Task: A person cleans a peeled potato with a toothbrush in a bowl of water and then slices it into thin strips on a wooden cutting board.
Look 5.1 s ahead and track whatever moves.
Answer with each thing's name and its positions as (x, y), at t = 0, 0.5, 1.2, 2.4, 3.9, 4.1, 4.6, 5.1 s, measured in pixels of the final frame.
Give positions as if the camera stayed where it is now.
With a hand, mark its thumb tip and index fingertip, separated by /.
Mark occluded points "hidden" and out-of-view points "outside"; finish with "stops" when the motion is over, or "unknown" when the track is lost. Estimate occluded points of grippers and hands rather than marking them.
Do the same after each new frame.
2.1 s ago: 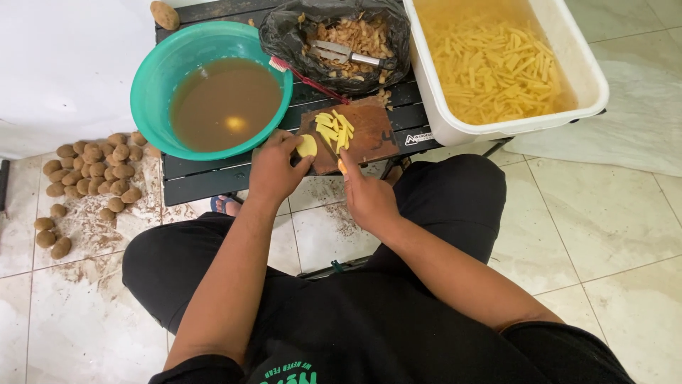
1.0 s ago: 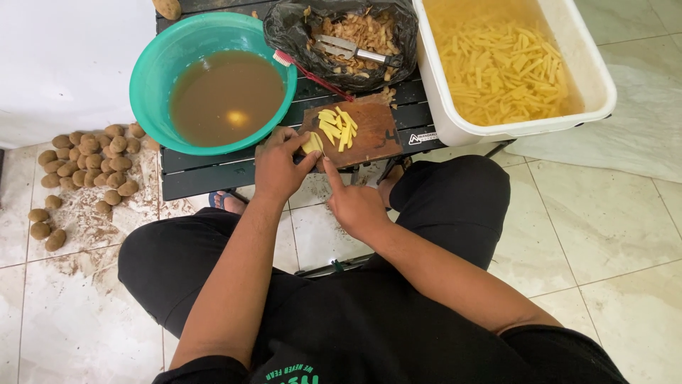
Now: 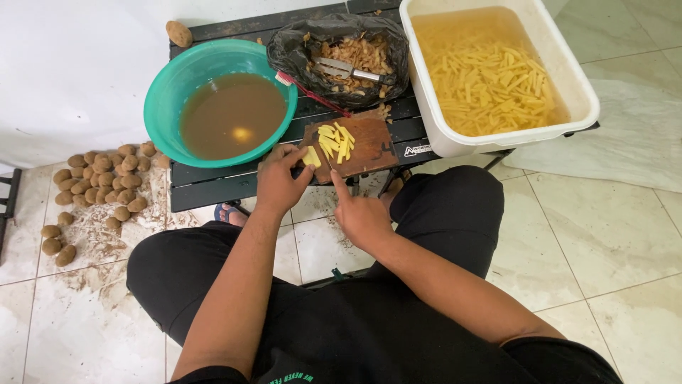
small knife with orange handle: (329, 166) (322, 169) (319, 168) (319, 171) (315, 168) (313, 165) (321, 165) (315, 172)
right hand: (341, 204)/(336, 170) (332, 209)/(327, 175) (329, 207)/(324, 173) (331, 212)/(324, 176) (323, 204)/(318, 170) (321, 197)/(317, 165) (332, 199)/(327, 168) (326, 209)/(321, 176)

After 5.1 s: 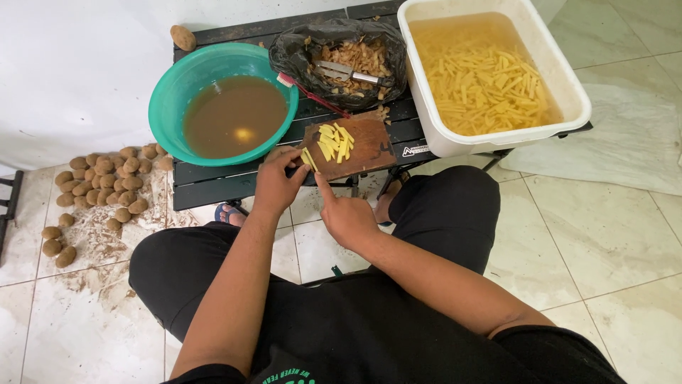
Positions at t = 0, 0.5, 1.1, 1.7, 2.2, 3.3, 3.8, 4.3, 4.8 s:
small knife with orange handle: (315, 170) (312, 167) (311, 168) (316, 168) (312, 168) (340, 156) (376, 154) (379, 153) (381, 152)
small pile of potato strips: (336, 142) (336, 142) (336, 142) (336, 142) (336, 142) (336, 142) (338, 140) (347, 140) (362, 141)
left hand: (309, 166)/(303, 150) (307, 166)/(302, 151) (308, 167)/(302, 153) (307, 165)/(301, 152) (307, 165)/(301, 152) (311, 162)/(305, 150) (328, 156)/(324, 141) (360, 166)/(335, 123) (383, 156)/(356, 111)
right hand: (326, 206)/(321, 173) (319, 202)/(315, 171) (321, 203)/(317, 172) (326, 204)/(320, 170) (321, 206)/(316, 173) (349, 183)/(341, 151) (381, 177)/(376, 146) (382, 174)/(379, 144) (384, 173)/(381, 143)

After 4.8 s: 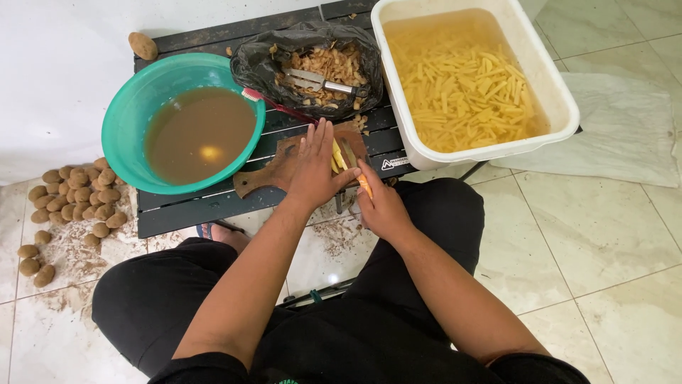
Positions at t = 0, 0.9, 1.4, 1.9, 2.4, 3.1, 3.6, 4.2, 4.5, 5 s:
small knife with orange handle: (357, 170) (356, 168) (354, 169) (354, 169) (357, 167) (357, 168) (317, 177) (315, 183) (306, 185) (304, 185)
peeled potato: (209, 154) (209, 154) (212, 152) (215, 151) (217, 160) (198, 133) (281, 153) (293, 170) stops
left hand: (361, 172)/(330, 124) (309, 179)/(297, 156) (214, 153)/(212, 141) (212, 166)/(206, 150) (220, 172)/(208, 157) (212, 147)/(191, 128) (291, 168)/(285, 138) (290, 166)/(288, 154) (296, 181)/(284, 156) (295, 181)/(285, 155)
right hand: (360, 193)/(356, 160) (361, 194)/(358, 160) (358, 195)/(356, 161) (358, 195)/(357, 161) (360, 193)/(359, 158) (360, 191)/(359, 158) (329, 207)/(320, 176) (326, 215)/(319, 182) (320, 223)/(311, 187) (319, 223)/(310, 188)

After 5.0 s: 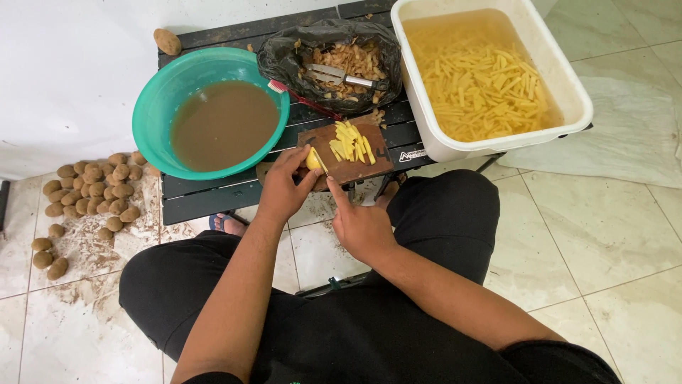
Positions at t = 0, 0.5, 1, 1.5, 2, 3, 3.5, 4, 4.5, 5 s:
right hand: (341, 211)/(332, 177) (338, 210)/(330, 175) (333, 208)/(326, 171) (330, 201)/(323, 166) (329, 204)/(322, 170) (333, 206)/(328, 173) (333, 208)/(327, 176) (337, 202)/(333, 172) (340, 198)/(337, 169) (345, 191)/(342, 161)

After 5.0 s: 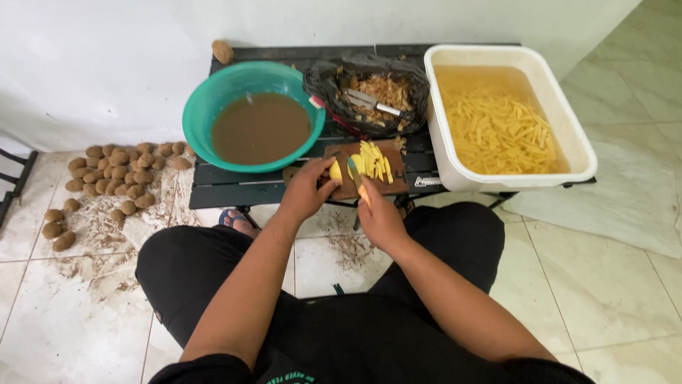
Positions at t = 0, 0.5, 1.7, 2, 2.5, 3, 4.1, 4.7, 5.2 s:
small knife with orange handle: (358, 181) (351, 185) (343, 180) (341, 179) (341, 182) (339, 183) (347, 186) stops
left hand: (337, 180)/(333, 157) (338, 180)/(334, 159) (338, 179)/(332, 160) (336, 179)/(332, 161) (336, 179)/(333, 164) (334, 180)/(336, 158) (338, 181)/(335, 159) (338, 182)/(339, 160) (330, 187)/(334, 176)
right hand: (364, 202)/(363, 175) (358, 213)/(354, 179) (348, 212)/(348, 180) (347, 208)/(347, 177) (345, 213)/(345, 185) (344, 215)/(343, 184) (354, 219)/(352, 188) stops

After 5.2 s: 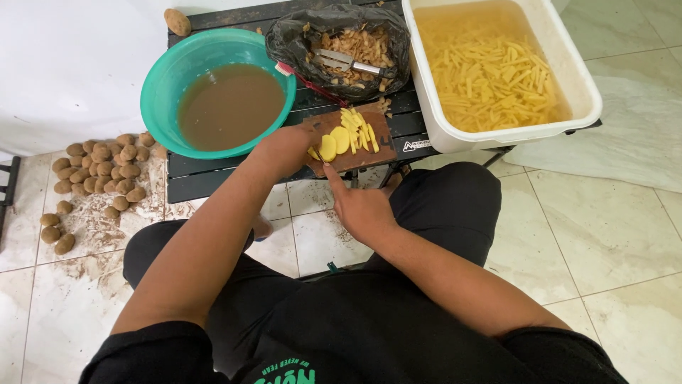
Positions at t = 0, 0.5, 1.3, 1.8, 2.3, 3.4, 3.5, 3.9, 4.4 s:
left hand: (310, 162)/(314, 149) (307, 156)/(305, 138) (308, 155)/(303, 139) (308, 152)/(304, 137) (307, 156)/(310, 137) (310, 151)/(307, 138) stops
right hand: (340, 196)/(329, 164) (344, 196)/(329, 163) (338, 191)/(325, 160) (334, 188)/(324, 161) (336, 192)/(326, 163) (337, 191)/(327, 160) (340, 192)/(330, 163) (364, 201)/(340, 172) (348, 196)/(333, 167)

